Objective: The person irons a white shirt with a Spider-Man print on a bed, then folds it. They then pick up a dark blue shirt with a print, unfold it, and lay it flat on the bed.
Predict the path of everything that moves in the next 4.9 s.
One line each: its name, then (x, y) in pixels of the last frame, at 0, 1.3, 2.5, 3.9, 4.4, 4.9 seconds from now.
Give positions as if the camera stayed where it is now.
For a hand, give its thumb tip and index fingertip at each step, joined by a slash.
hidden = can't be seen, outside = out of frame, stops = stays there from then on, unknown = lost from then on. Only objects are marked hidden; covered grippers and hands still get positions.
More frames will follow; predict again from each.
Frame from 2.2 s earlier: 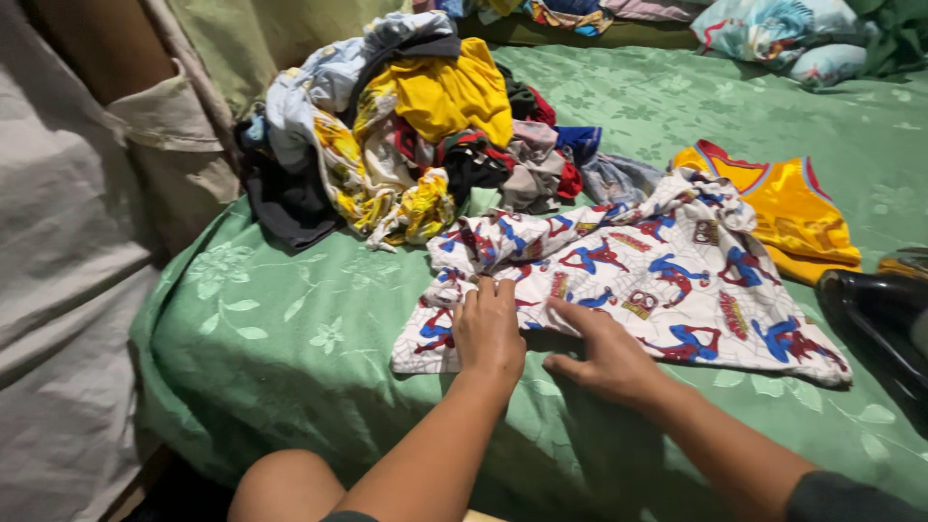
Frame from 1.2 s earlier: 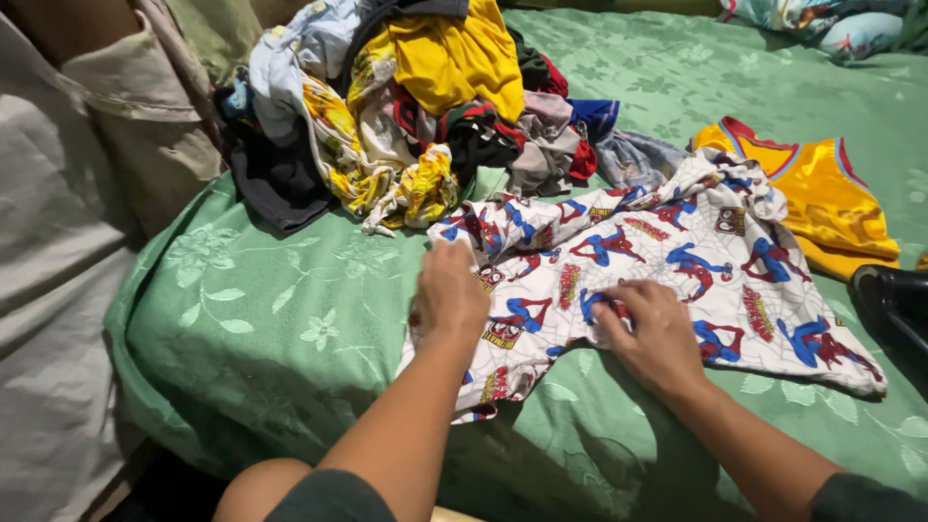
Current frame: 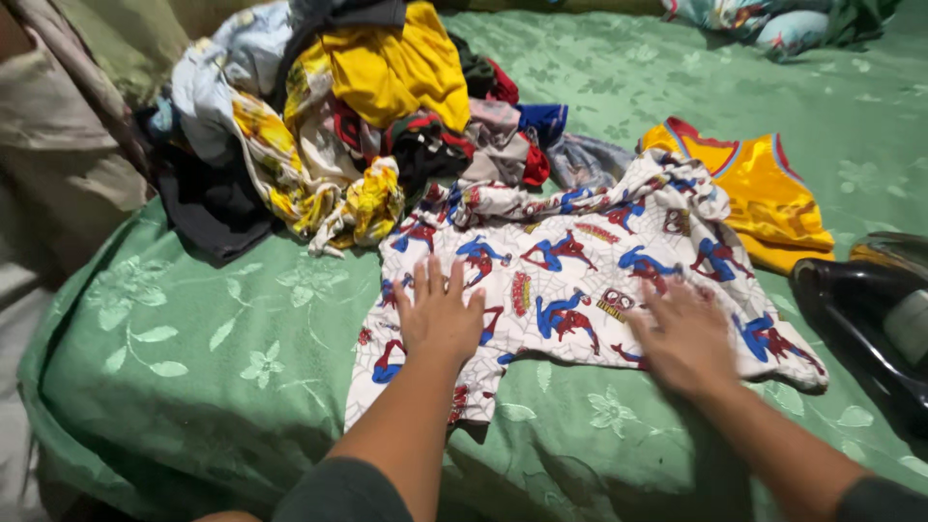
white Spider-Man print shirt: (580, 283) (550, 280) (577, 234) (556, 283) (552, 281) (614, 237)
black and chrome clothes iron: (877, 331) (643, 313) (491, 310) (717, 296) (694, 289) (534, 362)
left hand: (479, 293)/(455, 260) (470, 321)/(447, 287) (378, 294)/(346, 299) (551, 307)/(526, 270) (530, 317)/(510, 280) (388, 332)/(357, 314)
right hand: (629, 315)/(648, 278) (636, 247)/(644, 206) (485, 260)/(472, 225) (710, 223)/(735, 203) (684, 221)/(679, 200) (509, 291)/(497, 255)

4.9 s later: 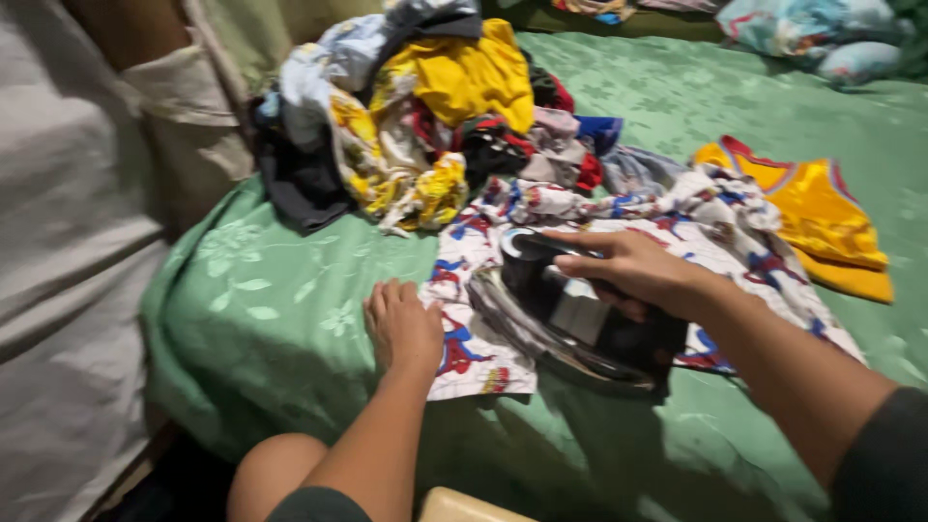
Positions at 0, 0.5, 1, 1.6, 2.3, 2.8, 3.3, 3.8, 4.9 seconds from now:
white Spider-Man print shirt: (652, 232) (613, 239) (639, 272) (598, 286) (598, 265) (614, 261) (616, 266) (611, 274) (640, 305)
black and chrome clothes iron: (577, 316) (543, 325) (510, 300) (811, 336) (817, 316) outside (859, 295) stops
left hand: (439, 305)/(413, 286) (402, 300)/(394, 304) (417, 304)/(399, 296) (571, 291)/(564, 276) (625, 325)/(597, 278) (650, 342)/(656, 296) (670, 344)/(671, 289) (579, 315)/(607, 296) (466, 262)/(460, 259)
right hand: (556, 264)/(545, 236) (518, 276)/(510, 248) (492, 243)/(508, 216) (810, 266)/(854, 255) (816, 249)/(823, 282) outside (841, 318)/(875, 310) (713, 357)/(709, 305) (848, 328)/(841, 327)

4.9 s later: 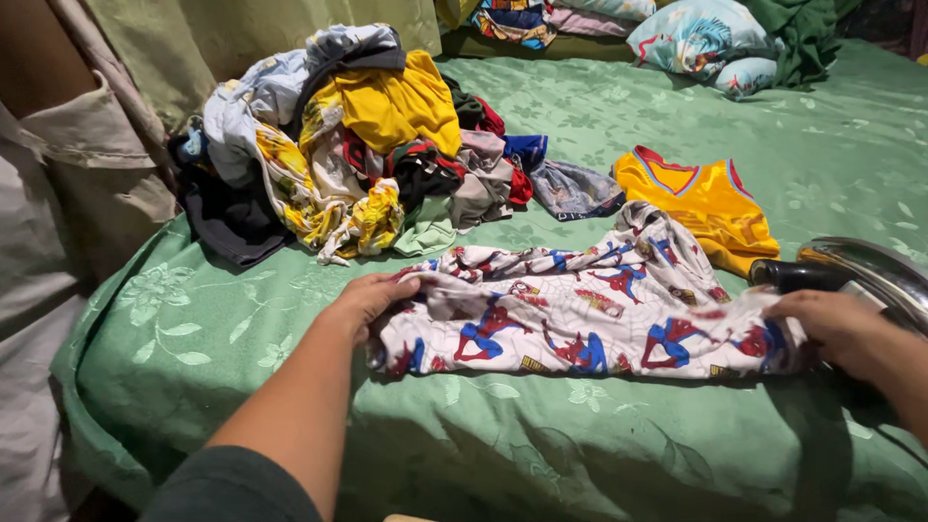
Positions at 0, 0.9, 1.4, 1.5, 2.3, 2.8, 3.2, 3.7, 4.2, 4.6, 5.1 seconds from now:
left hand: (417, 283)/(412, 281) (408, 290)/(404, 286) (393, 299)/(401, 293) (374, 319)/(392, 308) (400, 365)/(379, 350) (368, 318)/(364, 320) (389, 304)/(374, 304) (470, 319)/(471, 305) (466, 280)/(450, 253) (461, 247)/(436, 230) (430, 207)/(434, 210)
right hand: (771, 318)/(766, 317) (520, 314)/(533, 282) (512, 302)/(502, 294) (524, 316)/(512, 311) (514, 340)/(516, 326) (505, 327)/(507, 337) (507, 318)/(510, 329) (694, 347)/(692, 323) (670, 293)/(670, 270) (662, 231)/(671, 218) (676, 192)/(674, 202)

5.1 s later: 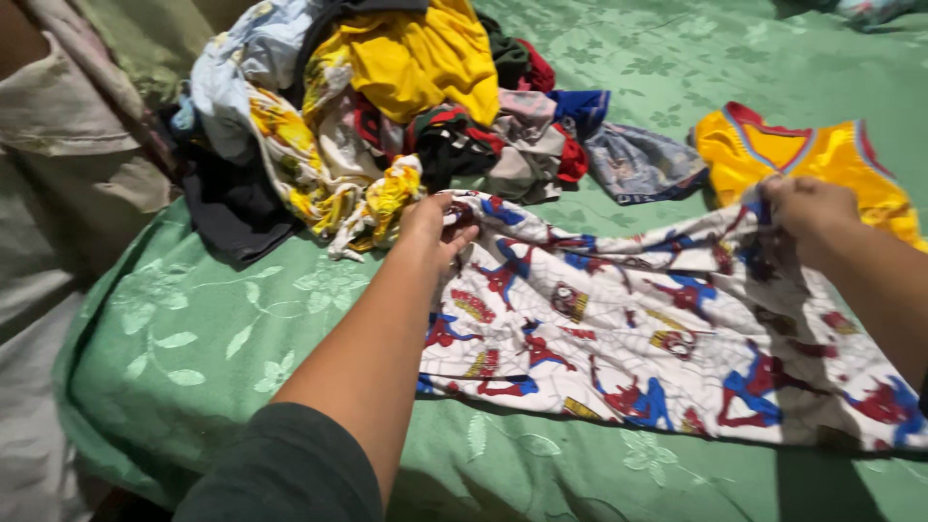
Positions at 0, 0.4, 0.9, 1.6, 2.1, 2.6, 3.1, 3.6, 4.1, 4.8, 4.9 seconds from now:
white Spider-Man print shirt: (638, 326) (618, 333) (654, 345) (656, 336) (654, 336) (654, 334) (646, 346) (644, 353) (652, 343) (647, 338) (646, 337)
left hand: (447, 193)/(453, 197) (425, 248)/(397, 264) (450, 242)/(433, 268) (428, 274)/(449, 243) (455, 286)/(426, 282) (394, 289)/(388, 289) (419, 313)/(429, 298) (418, 219)/(428, 205) (420, 290)/(404, 286) (422, 266)/(408, 274) (417, 245)/(404, 247)
right hand: (768, 175)/(761, 186) (831, 294)/(837, 281) (506, 329)/(504, 280) (540, 270)/(540, 271) (535, 281)/(552, 278) (549, 274)/(555, 285) (541, 302)/(528, 291) (557, 243)/(557, 222) (531, 322)/(539, 316) (530, 299)/(539, 295) (534, 290)/(536, 280)

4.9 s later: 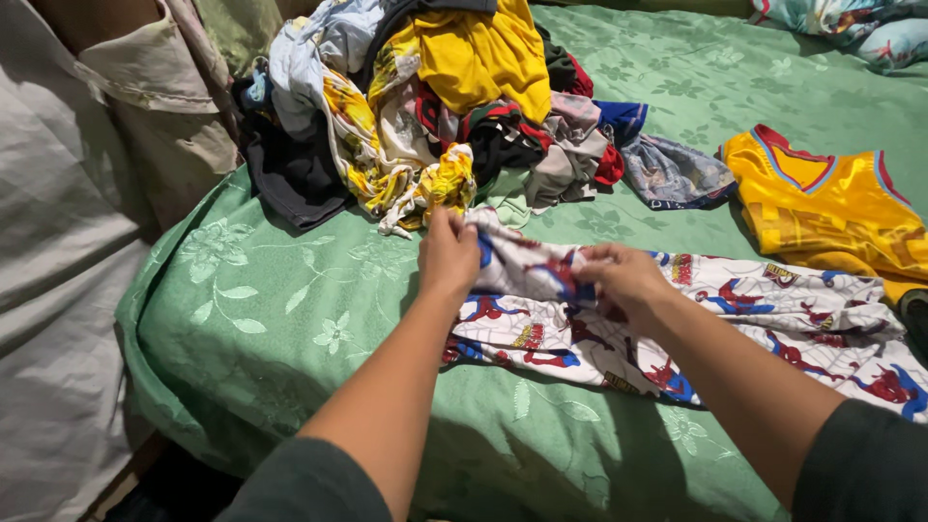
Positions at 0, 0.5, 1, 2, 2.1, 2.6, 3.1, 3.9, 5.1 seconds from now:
white Spider-Man print shirt: (682, 322) (687, 320) (681, 325) (695, 327) (697, 326) (695, 332) (692, 325) (688, 330) (700, 334)
left hand: (473, 223)/(460, 224) (474, 251)/(450, 217) (442, 268)/(422, 245) (449, 242)/(433, 238) (446, 252)/(427, 244) (450, 277)/(434, 282) (458, 279)/(445, 278) (442, 282)/(441, 285) (459, 302)/(459, 275)
right hand: (577, 273)/(579, 265) (581, 270)/(597, 249) (594, 285)/(603, 261) (598, 278)/(590, 264) (590, 290)/(578, 279) (559, 349)/(560, 344) (574, 278)/(584, 307) (560, 319)/(575, 335) (587, 313)/(595, 314)

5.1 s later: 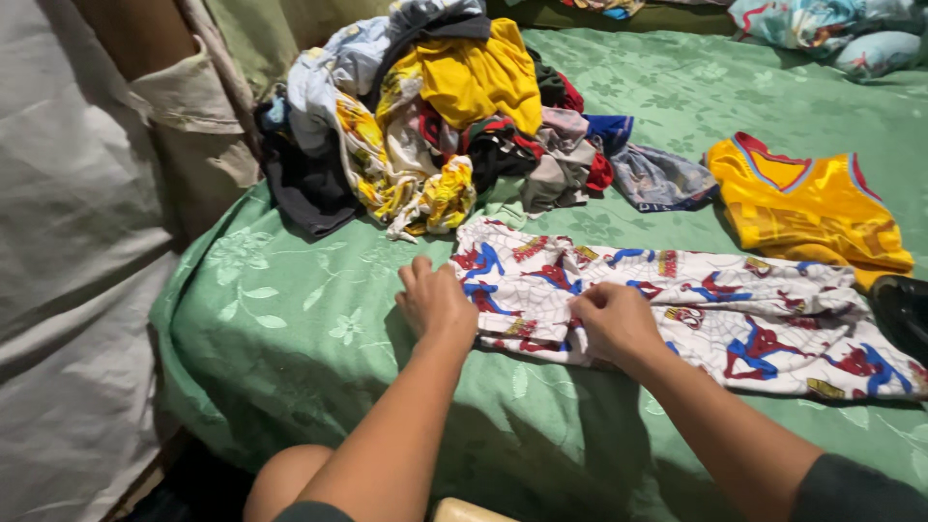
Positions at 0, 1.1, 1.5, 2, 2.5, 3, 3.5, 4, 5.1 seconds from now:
white Spider-Man print shirt: (674, 316) (636, 315) (636, 311) (628, 312) (632, 315) (579, 311) (577, 308) stops
left hand: (456, 297)/(457, 272) (593, 294)/(588, 285) (589, 255)/(581, 255) (567, 275)/(565, 266) (494, 276)/(465, 244) (438, 272)/(438, 244) (627, 323)/(608, 277) (632, 322)/(604, 276) (612, 292)/(604, 297)
right hand: (574, 303)/(582, 305) (784, 295)/(813, 307) (821, 252)/(825, 258) (824, 295)/(848, 295) (762, 313)/(789, 292) (751, 300)/(784, 300) (643, 278)/(643, 264) (742, 306)/(761, 297) (751, 262)/(779, 251)

